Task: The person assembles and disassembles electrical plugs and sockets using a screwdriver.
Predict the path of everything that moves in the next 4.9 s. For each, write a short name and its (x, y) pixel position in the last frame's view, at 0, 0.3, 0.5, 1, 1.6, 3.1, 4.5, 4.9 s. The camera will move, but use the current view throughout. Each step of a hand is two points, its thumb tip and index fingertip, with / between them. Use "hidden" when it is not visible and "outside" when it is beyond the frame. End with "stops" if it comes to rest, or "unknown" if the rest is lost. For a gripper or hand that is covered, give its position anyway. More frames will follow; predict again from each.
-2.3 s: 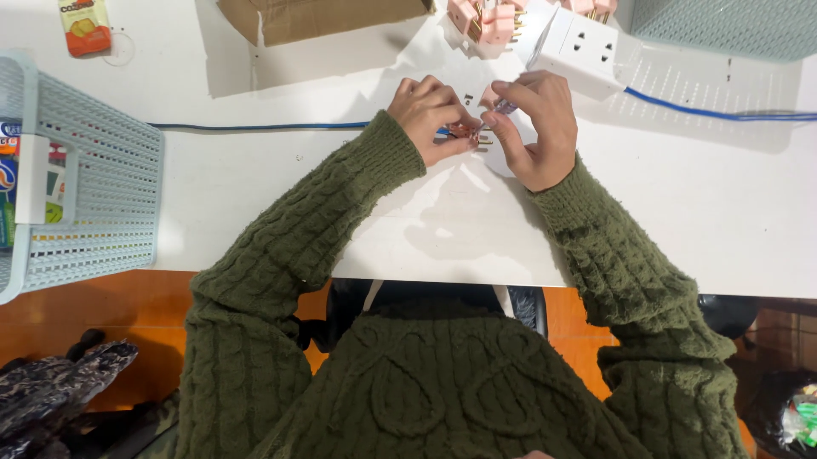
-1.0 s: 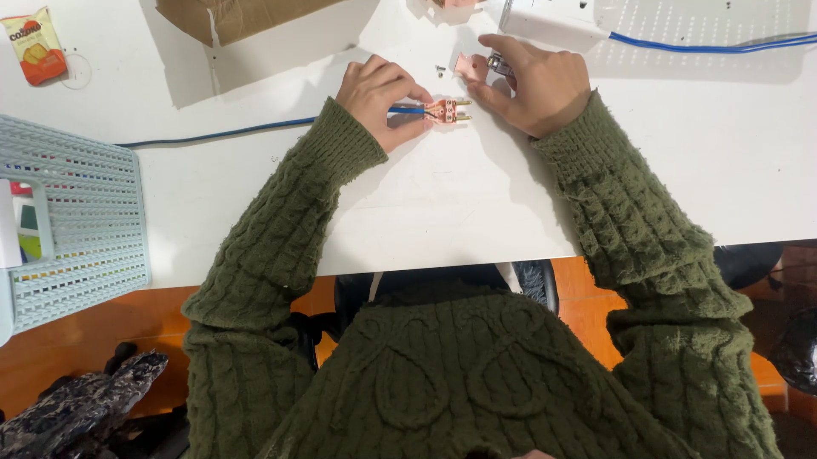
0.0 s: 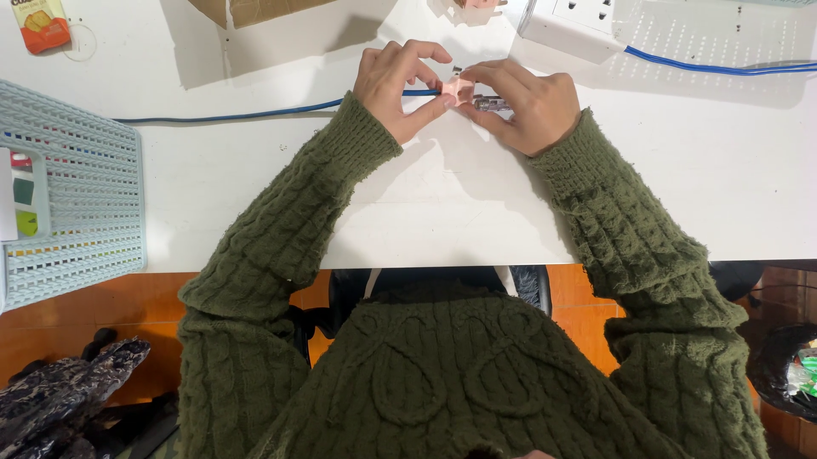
pink plug with blue cable: (457, 96) (457, 87) (453, 78) (426, 41) (428, 44) (440, 74) (431, 51) (433, 69)
pink plug cover: (458, 91) (459, 84) (454, 76) (426, 42) (428, 45) (440, 76) (431, 51) (433, 69)
clear-handled screwdriver: (490, 103) (496, 89) (493, 84) (472, 82) (468, 71) (488, 73) (466, 75) (464, 73)
left hand: (454, 101)/(446, 67) (453, 88)/(453, 72) (443, 79)/(453, 63) (411, 42)/(416, 18) (412, 46)/(421, 24) (451, 88)/(451, 42) (427, 62)/(423, 55) (435, 69)/(439, 82)
right hand: (458, 102)/(465, 77) (467, 93)/(469, 74) (466, 87)/(470, 56) (460, 79)/(458, 74) (456, 83)/(469, 73) (451, 68)/(469, 43) (453, 73)/(452, 62) (453, 72)/(450, 58)

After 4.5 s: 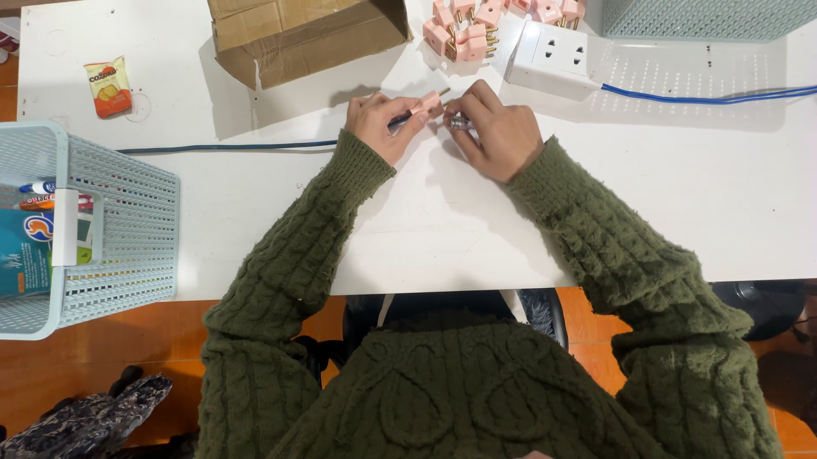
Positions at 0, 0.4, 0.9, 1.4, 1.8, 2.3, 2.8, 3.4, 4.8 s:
pink plug with blue cable: (430, 105) (431, 120) (433, 114) (434, 111) (438, 106) (435, 99) (426, 92) (421, 85) (424, 78)
pink plug cover: (430, 105) (431, 120) (433, 114) (434, 111) (438, 108) (435, 100) (426, 93) (421, 86) (425, 79)
clear-handled screwdriver: (461, 124) (459, 123) (461, 121) (465, 117) (472, 106) (523, 90) (484, 109) (477, 120) (473, 106)
left hand: (427, 114)/(424, 108) (433, 120)/(438, 131) (431, 117)/(441, 120) (432, 120)/(440, 108) (432, 118)/(432, 102) (427, 112)/(425, 98) (419, 105)/(416, 94) (415, 100)/(410, 90) (413, 100)/(411, 77)
right hand: (449, 123)/(448, 114) (448, 122)/(445, 110) (452, 120)/(447, 110) (450, 115)/(451, 109) (457, 106)/(458, 97) (509, 88)/(513, 84) (478, 114)/(479, 97) (472, 121)/(472, 110) (475, 115)/(479, 98)

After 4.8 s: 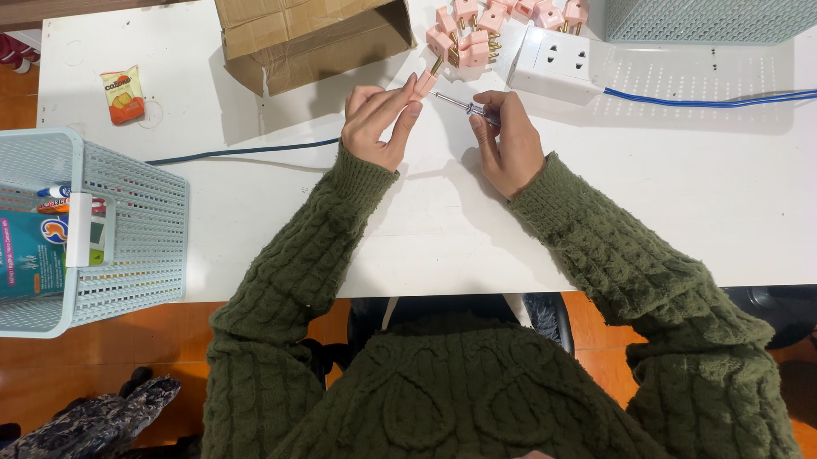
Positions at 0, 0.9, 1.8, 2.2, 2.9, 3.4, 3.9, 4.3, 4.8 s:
pink plug with blue cable: (425, 83) (428, 94) stops
left hand: (415, 104)/(413, 82) (421, 114)/(422, 106) (422, 113)/(424, 109) stops
right hand: (476, 119)/(481, 102) (475, 112)/(468, 110) (464, 124)/(469, 111) (471, 115)/(466, 114) (474, 115)/(462, 116) (469, 119)/(469, 114) (463, 126)/(473, 116) (473, 114)/(465, 116) (465, 123)/(476, 115)

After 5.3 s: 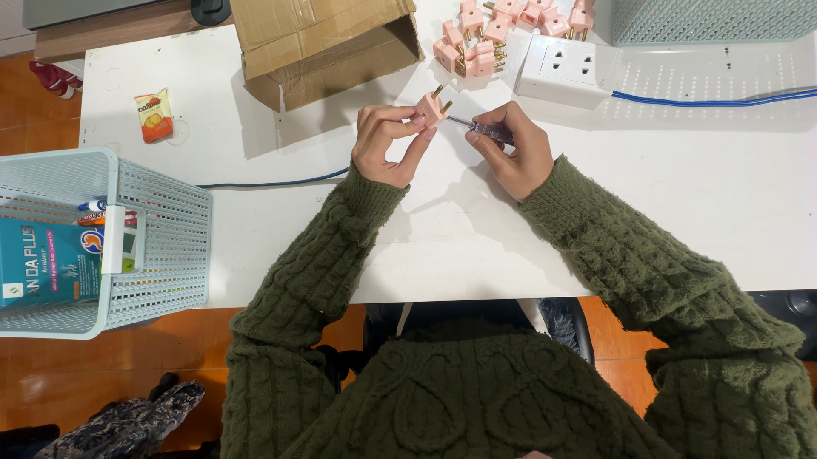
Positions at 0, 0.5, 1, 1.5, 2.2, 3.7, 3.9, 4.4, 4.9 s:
clear-handled screwdriver: (481, 129) (473, 126) (481, 128) (481, 128) (480, 127) (462, 137) stops
left hand: (430, 126)/(428, 126) (430, 126)/(426, 126) (430, 127)/(427, 127) (431, 128)/(427, 127) (431, 127)/(427, 125) (414, 120)/(419, 121) stops
right hand: (470, 131)/(481, 122) (481, 121)/(470, 122) (469, 137)/(482, 122) (470, 133)/(485, 122) (469, 134)/(478, 121) (465, 136)/(460, 144) (465, 139)/(458, 147) (464, 141)/(461, 158) (462, 140)/(462, 161)

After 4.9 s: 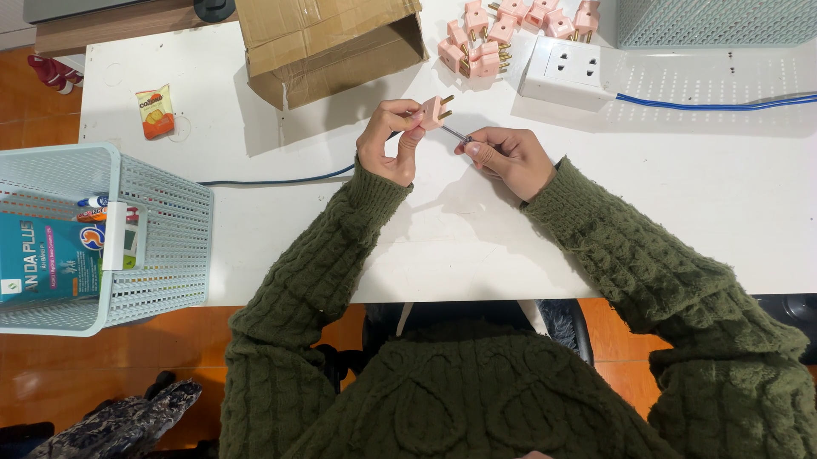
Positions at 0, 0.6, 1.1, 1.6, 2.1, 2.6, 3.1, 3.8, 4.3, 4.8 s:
pink plug with blue cable: (431, 112) (430, 111) (431, 109) (432, 109) (427, 108) (432, 108) (440, 116) (428, 118) (434, 140) (457, 141)
pink plug cover: (431, 112) (430, 111) (431, 109) (432, 109) (427, 108) (432, 108) (440, 116) (428, 118) (434, 140) (439, 144)
clear-handled screwdriver: (467, 140) (466, 140) (473, 134) (481, 133) (481, 133) (480, 131) (450, 150) stops
white socket box with blue wires: (567, 71) (567, 71) (567, 71) (567, 71) (567, 71) (567, 71) (559, 75) (471, 176) (464, 160) (469, 162)
left hand: (416, 120)/(422, 124) (416, 122)/(422, 121) (422, 124)/(423, 115) (420, 124)/(422, 120) (414, 119)/(419, 113) (421, 121)/(428, 107) (424, 127)/(431, 118) (412, 127)/(431, 121) (429, 134)/(440, 147) (452, 140)/(456, 145)
right hand: (466, 140)/(465, 160) (465, 142)/(462, 158) (466, 136)/(458, 134) (468, 139)/(475, 130) (471, 138)/(479, 127) (483, 134)/(481, 123) (537, 105)/(564, 44) (459, 202)/(468, 146) (451, 183)/(462, 133) (444, 185)/(453, 125)

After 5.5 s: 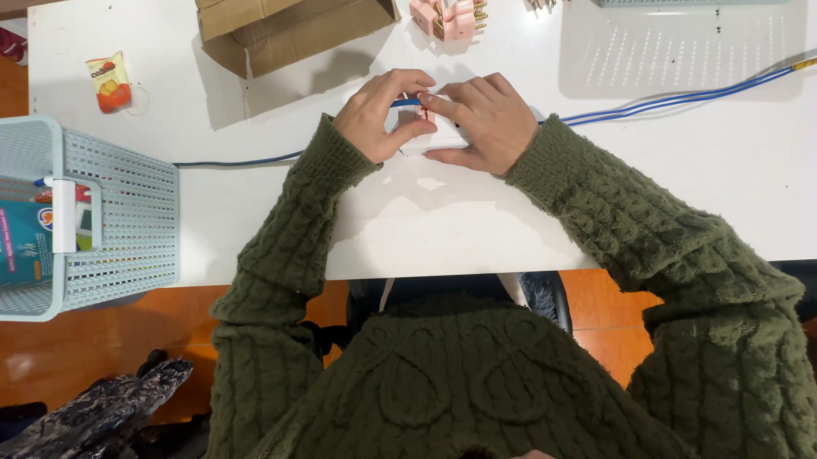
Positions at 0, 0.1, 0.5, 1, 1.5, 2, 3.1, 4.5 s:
pink plug with blue cable: (428, 112) (426, 112) (382, 78) (402, 85) (436, 113) (418, 81) (397, 55) (410, 83)
pink plug cover: (428, 112) (426, 112) (382, 78) (402, 85) (436, 113) (418, 81) (397, 55) (410, 83)
clear-handled screwdriver: (419, 97) (419, 97) (419, 97) (419, 97) (419, 97) (419, 97) (409, 86) (394, 90)
white socket box with blue wires: (443, 130) (443, 130) (478, 110) (544, 45) (551, 41) stops
left hand: (434, 123)/(429, 90) (430, 123)/(432, 85) (386, 92)/(374, 71) (406, 99)/(401, 86) (434, 118)/(429, 101) (413, 95)/(410, 78) (389, 70)/(392, 68) (401, 101)/(403, 95)
right hand: (428, 155)/(425, 98) (427, 156)/(427, 95) (458, 142)/(475, 78) (506, 79)/outside (438, 120)/(435, 101) (455, 97)/(463, 58) (454, 98)/(458, 88) (458, 92)/(452, 95)

